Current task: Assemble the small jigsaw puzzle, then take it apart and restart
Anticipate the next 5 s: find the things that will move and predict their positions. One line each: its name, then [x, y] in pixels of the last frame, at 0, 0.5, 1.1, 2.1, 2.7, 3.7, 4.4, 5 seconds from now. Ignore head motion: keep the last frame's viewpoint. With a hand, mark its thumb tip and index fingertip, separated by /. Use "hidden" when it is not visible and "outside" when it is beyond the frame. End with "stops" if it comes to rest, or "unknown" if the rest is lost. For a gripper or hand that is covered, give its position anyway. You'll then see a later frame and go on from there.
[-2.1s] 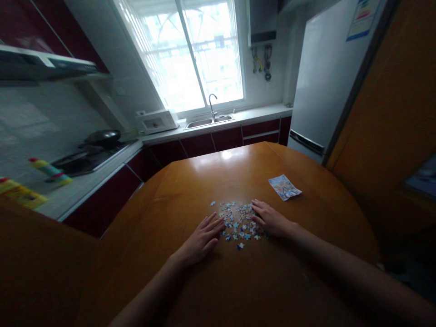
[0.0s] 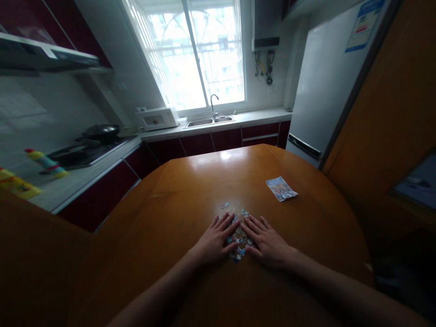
pile of jigsaw pieces: [238, 239] [240, 256] [240, 257] [237, 255] [240, 251] stops
left hand: [237, 247]/[240, 222] [233, 259]/[234, 226] [233, 264]/[238, 229] [224, 233]/[232, 222] [231, 212]/[231, 208] [227, 208]/[226, 216] [223, 210]/[216, 215] [222, 210]/[216, 216]
right hand: [245, 251]/[239, 224] [251, 272]/[248, 233] [252, 260]/[249, 227] [241, 235]/[239, 217] [248, 198]/[242, 197] [246, 203]/[241, 205] [250, 196]/[246, 198] [252, 195]/[248, 196]

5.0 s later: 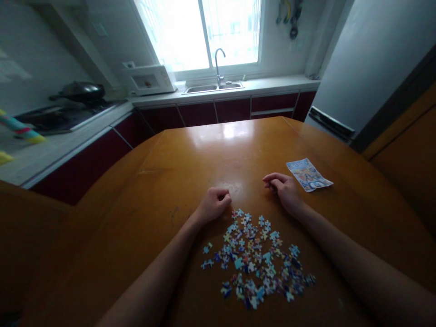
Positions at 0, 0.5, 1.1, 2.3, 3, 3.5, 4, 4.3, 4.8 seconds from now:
pale blue-green jigsaw piece: [208, 248] [208, 248] [208, 243] [253, 191] stops
light blue jigsaw piece: hidden hidden hidden hidden hidden [268, 192] [255, 183] [252, 186] [253, 189]
left hand: [229, 198]/[221, 204] [230, 197]/[221, 203] [208, 247]/[202, 240] [253, 192]/[250, 187] [253, 192]/[249, 192] stops
right hand: [271, 181]/[264, 181] [269, 181]/[262, 182] [270, 180]/[261, 181] [266, 223]/[264, 227] [272, 255]/[270, 253] [267, 195]/[270, 196] [256, 184]/[255, 184] [255, 186]/[253, 186] [256, 187]/[253, 189]

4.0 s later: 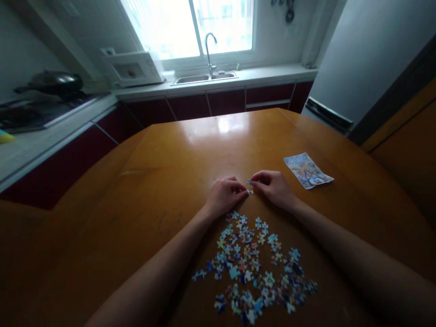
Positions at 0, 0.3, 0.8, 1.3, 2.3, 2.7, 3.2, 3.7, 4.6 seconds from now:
right hand: [251, 183]/[250, 183] [251, 185]/[248, 186] [251, 186]/[249, 188] [251, 187]/[249, 190] [257, 186]/[250, 189] [256, 186]/[250, 188] [251, 192]/[249, 190] [259, 184]/[252, 186] [261, 184]/[255, 188]

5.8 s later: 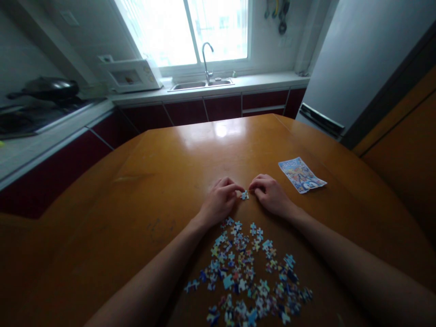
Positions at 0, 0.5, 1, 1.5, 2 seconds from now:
left hand: [235, 193]/[245, 192] [238, 194]/[244, 195] [243, 198]/[246, 199] stops

